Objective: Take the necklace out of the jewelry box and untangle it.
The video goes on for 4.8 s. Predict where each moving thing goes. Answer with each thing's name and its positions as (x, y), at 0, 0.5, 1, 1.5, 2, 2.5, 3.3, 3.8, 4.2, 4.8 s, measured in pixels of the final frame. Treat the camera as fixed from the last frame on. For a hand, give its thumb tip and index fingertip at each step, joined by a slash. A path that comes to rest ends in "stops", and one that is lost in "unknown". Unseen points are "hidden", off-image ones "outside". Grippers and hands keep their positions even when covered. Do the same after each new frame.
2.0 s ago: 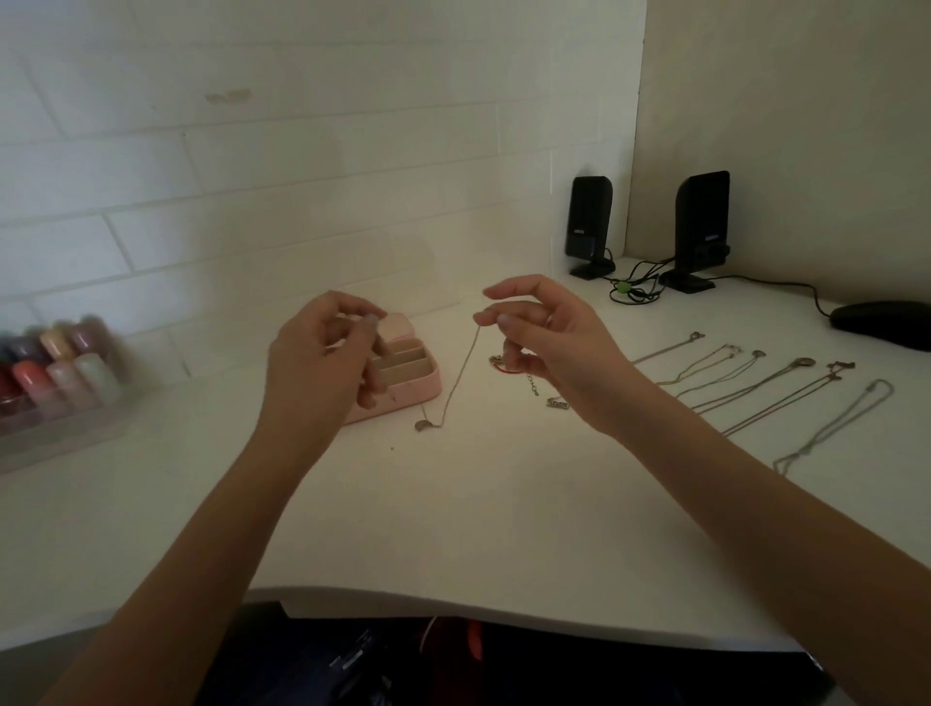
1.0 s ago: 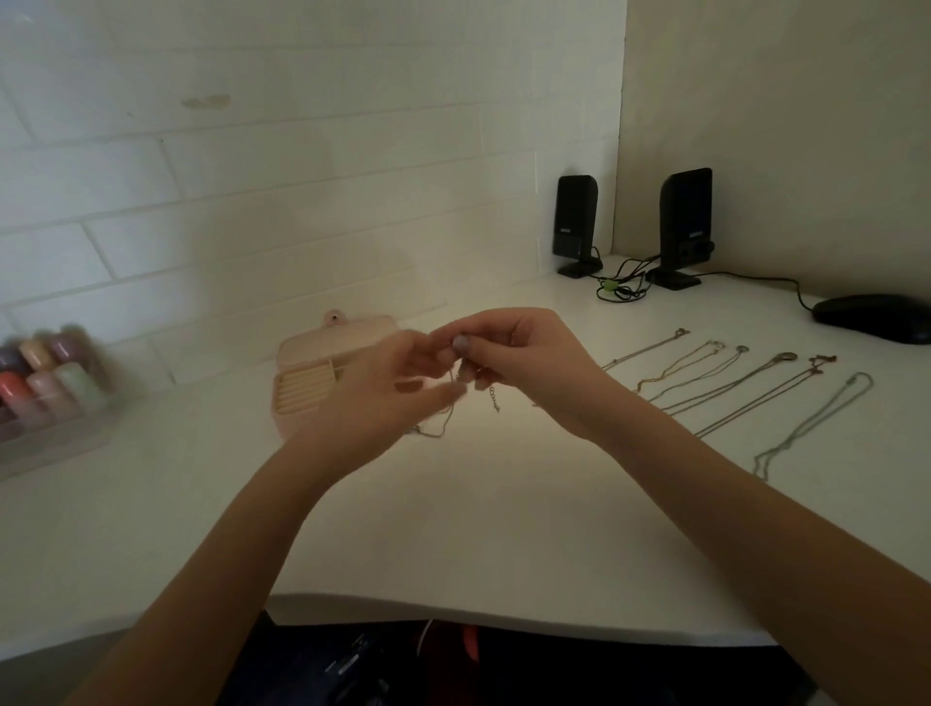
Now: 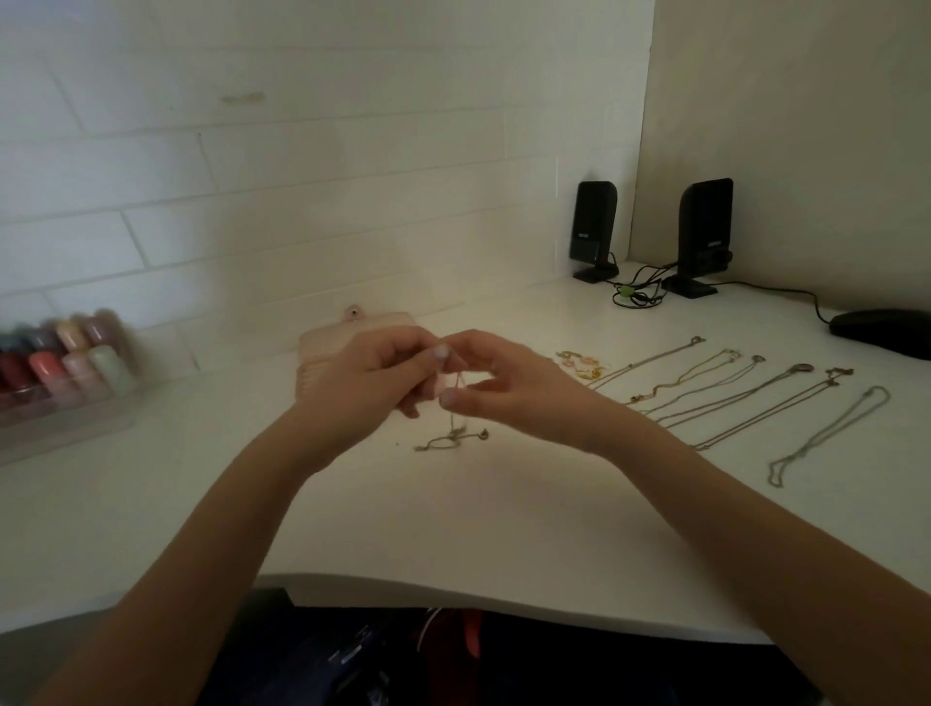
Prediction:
silver chain necklace with round pendant: (455, 419) (468, 395) (475, 478) (496, 478) stops
thin necklace with letter pendant: (633, 365) (633, 365) (633, 365) (633, 365) (653, 363) (540, 331) (471, 431) stops
silver ring: hidden hidden hidden hidden hidden hidden hidden hidden (565, 359) (534, 329)
left hand: (444, 345)/(461, 366) (387, 413)/(392, 419) (378, 485)/(377, 485) (382, 463)/(384, 463) (464, 427)/(465, 428) (523, 356)/(544, 367) (375, 432)/(388, 424) (396, 399)/(405, 391) (504, 355)/(515, 355) (520, 325)/(531, 334)
right hand: (438, 392)/(430, 362) (535, 374)/(531, 396) (581, 445)/(583, 463) (550, 401)/(550, 384) (548, 399)/(536, 401) (604, 265)/(599, 258) (566, 417)/(560, 412) (563, 355)/(562, 343) (572, 353)/(566, 354) (535, 331)/(529, 310)

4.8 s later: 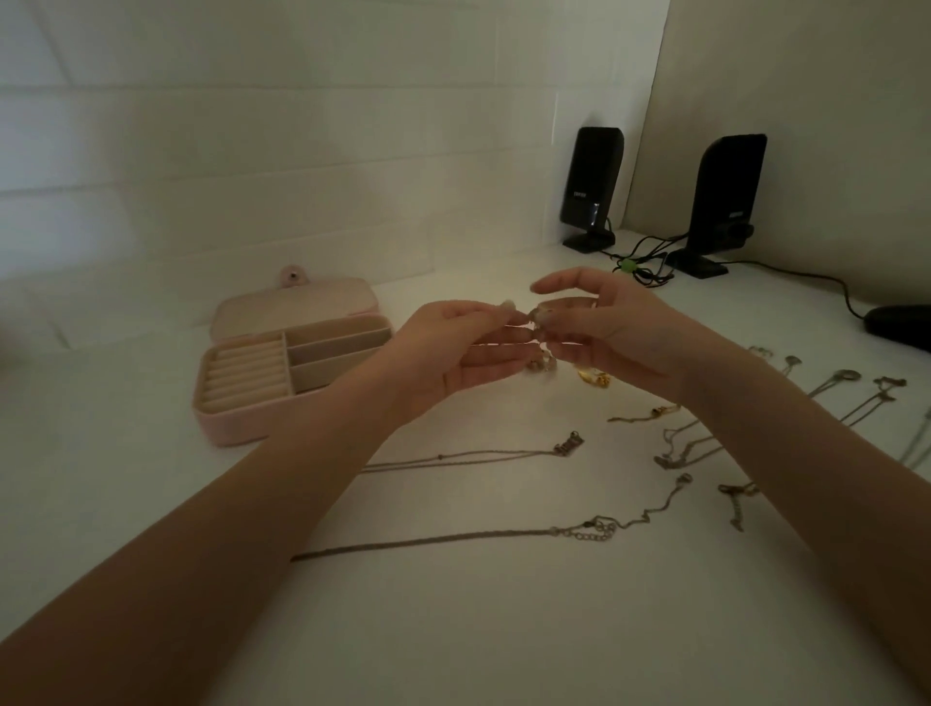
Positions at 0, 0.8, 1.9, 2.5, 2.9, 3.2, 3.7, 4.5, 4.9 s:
pink beaded bracelet: (540, 362) (540, 362) (531, 364) (501, 379) (478, 388) stops
red cord and gold chain bracelet: hidden hidden hidden hidden (479, 362) (502, 370) (508, 374) (520, 381) (513, 380)
metallic beaded bracelet: (503, 362) (506, 367) hidden hidden (469, 358) (458, 370) (461, 362) (460, 351) (477, 358)
silver ring: (534, 316) (513, 345) stops
left hand: (516, 310)/(528, 322) (500, 367)/(508, 371) (531, 360)/(527, 366) (504, 376)/(500, 355) (456, 346)/(480, 338) (435, 359)/(488, 350) (468, 356)/(460, 356) (481, 362)/(466, 373) (499, 378)/(490, 359)
right hand: (536, 320)/(527, 289) (589, 342)/(568, 334) (527, 319)/(520, 310) (511, 367)/(519, 364) (530, 360)/(482, 350) (556, 346)/(509, 360) (564, 347)/(529, 367) (561, 375)/(484, 364) (513, 354)/(505, 347)

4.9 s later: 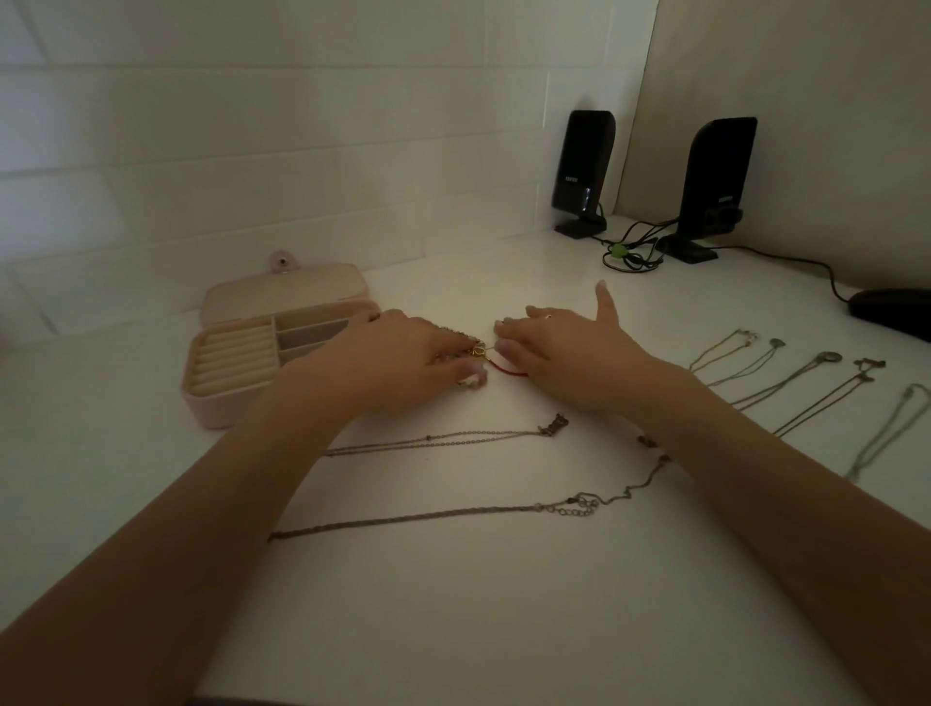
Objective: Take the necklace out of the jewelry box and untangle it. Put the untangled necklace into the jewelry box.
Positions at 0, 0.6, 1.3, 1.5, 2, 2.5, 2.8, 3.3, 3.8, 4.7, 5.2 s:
thin necklace with letter pendant: (429, 440) (429, 440) (429, 440) (429, 440) (429, 440) (429, 440) (429, 440) (429, 440) (429, 440) (419, 437) (343, 255)
thin gold necklace: (707, 357) (707, 357) (614, 324) (550, 320) (396, 228) (303, 289) (292, 281) hidden hidden hidden hidden
metallic beaded bracelet: (465, 342) hidden hidden hidden (439, 339) stops
left hand: (486, 361)/(480, 344) (488, 335)/(488, 336) (549, 324)/(539, 270) (552, 294)/(581, 300) (330, 283)/(349, 285) (313, 328)/(328, 331) (325, 335)/(335, 265) (360, 334)/(348, 276) (327, 353)/(338, 352) (387, 333)/(405, 331) (314, 260)/(348, 285)
right hand: (501, 337)/(495, 331) (724, 318)/(750, 314) (627, 231)/(608, 210) (558, 252)/(538, 223) (501, 171)/(498, 144) (316, 248)/(288, 225) (323, 266)/(299, 249) (335, 308)/(324, 293) (372, 339)/(357, 332) (469, 389)/(474, 385) (412, 146)/(410, 154)

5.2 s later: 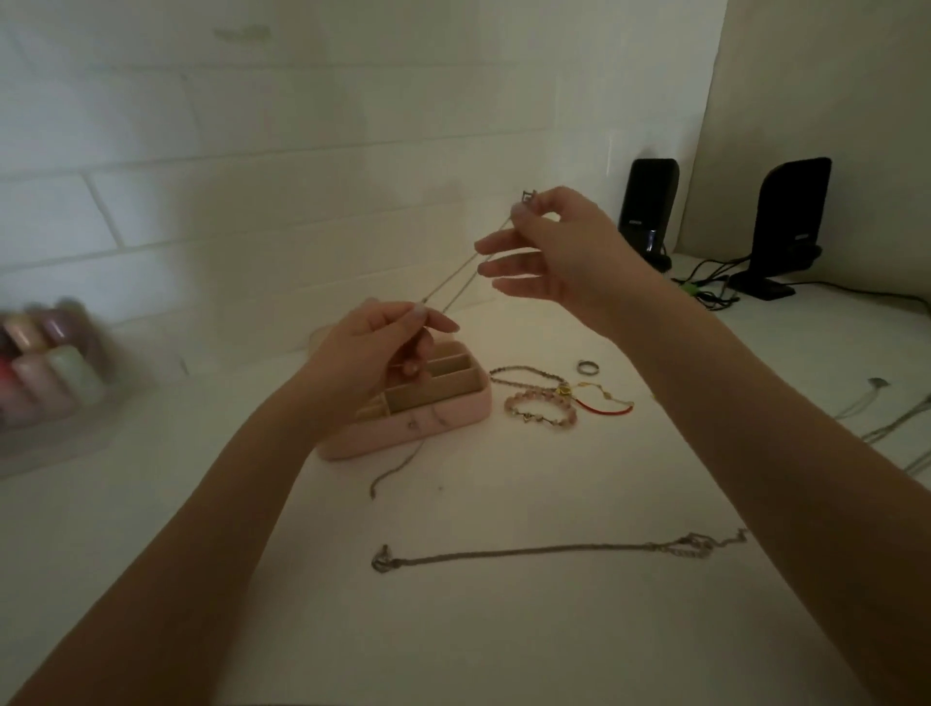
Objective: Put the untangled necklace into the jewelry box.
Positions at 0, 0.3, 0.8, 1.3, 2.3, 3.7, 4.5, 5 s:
thin necklace with letter pendant: (435, 301) (440, 280) (494, 281) (448, 245) (454, 261) (421, 331) (437, 343) (425, 325)
left hand: (423, 309)/(454, 330) (414, 304)/(443, 299) (493, 369)/(498, 324) (423, 301)/(449, 302) (422, 315)/(423, 306) (405, 380)/(414, 374) (426, 353)/(434, 327) (430, 343)/(437, 329)
right hand: (515, 208)/(508, 213) (540, 172)/(528, 178) (521, 160)/(523, 168) (537, 144)/(537, 148) (530, 151)/(534, 158) (433, 259)/(446, 263) (466, 323)/(470, 325) (459, 321)/(477, 324)

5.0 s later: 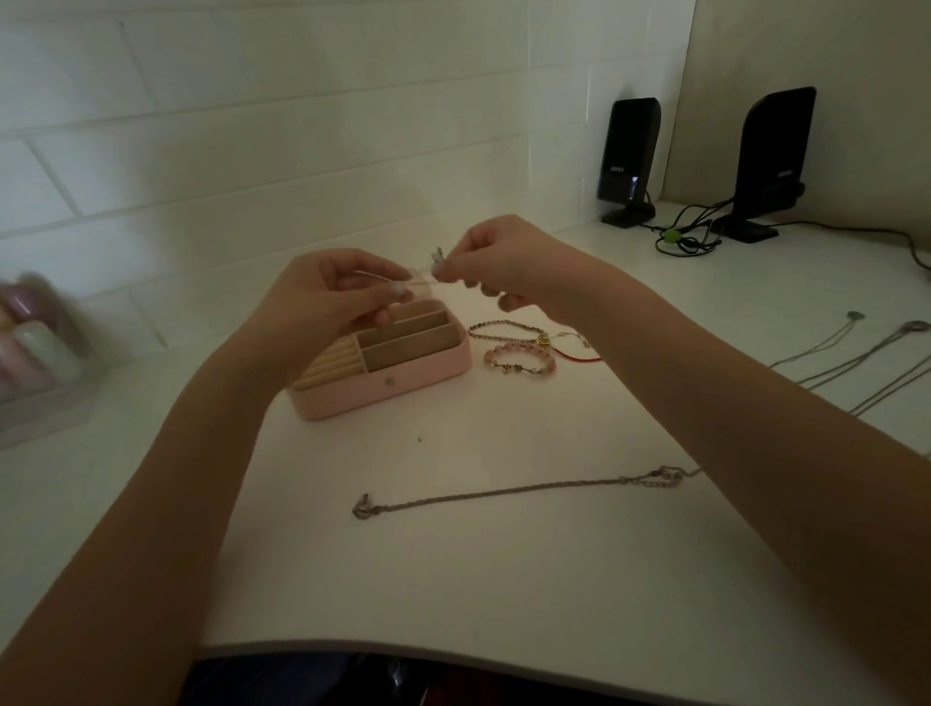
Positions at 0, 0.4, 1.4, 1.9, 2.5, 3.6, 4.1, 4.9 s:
silver chain necklace with round pendant: (527, 488) (527, 488) (543, 402) (465, 416) (392, 412) (396, 282) (365, 286) (379, 281)
thin necklace with letter pendant: (400, 282) (426, 329) hidden hidden hidden hidden hidden hidden
left hand: (403, 297)/(409, 282) (401, 346)/(404, 338) (540, 453)/(567, 449) (412, 276)/(423, 290) (390, 241)/(404, 252) (371, 349)/(393, 349) (353, 333)/(384, 315) (364, 333)/(383, 317)
right hand: (432, 274)/(450, 276) (442, 339)/(447, 315) (570, 360)/(570, 373) (523, 285)/(511, 319) (425, 392)/(412, 401) (405, 211)/(392, 238) (383, 245)/(375, 272) (388, 210)/(372, 237)

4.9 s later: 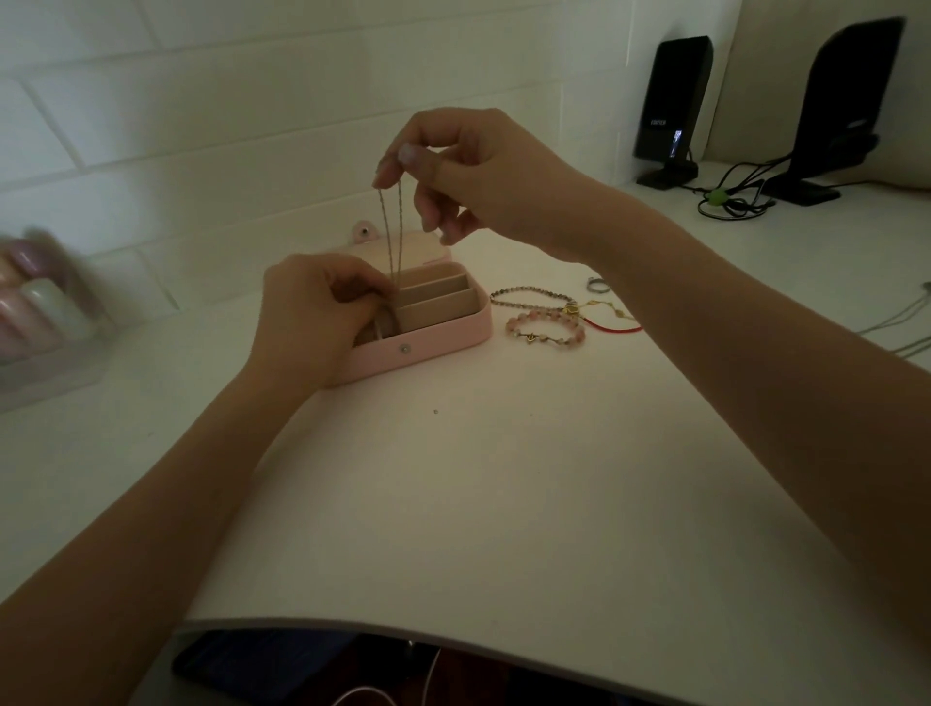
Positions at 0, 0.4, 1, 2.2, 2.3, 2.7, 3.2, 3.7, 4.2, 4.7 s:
silver chain necklace with round pendant: (394, 240) (391, 232) (389, 244) (387, 250) (391, 252) (390, 251) (388, 253) (391, 234) (426, 284) hidden
left hand: (378, 297)/(398, 279) (384, 282)/(413, 248) (388, 284)/(395, 269) (397, 302)/(405, 296) (411, 310)/(414, 298) (398, 311)/(409, 297) (398, 309)/(408, 297) (392, 250)/(418, 241) (414, 292)/(421, 286) (431, 287)/(430, 288)
right hand: (404, 155)/(386, 186) (395, 180)/(380, 213) (390, 176)/(376, 208) (389, 184)/(375, 215) (389, 184)/(375, 215) (390, 187)/(376, 218) (386, 184)/(372, 216) (402, 198)/(392, 219) (428, 259)/(426, 253) (484, 267)/(474, 268)

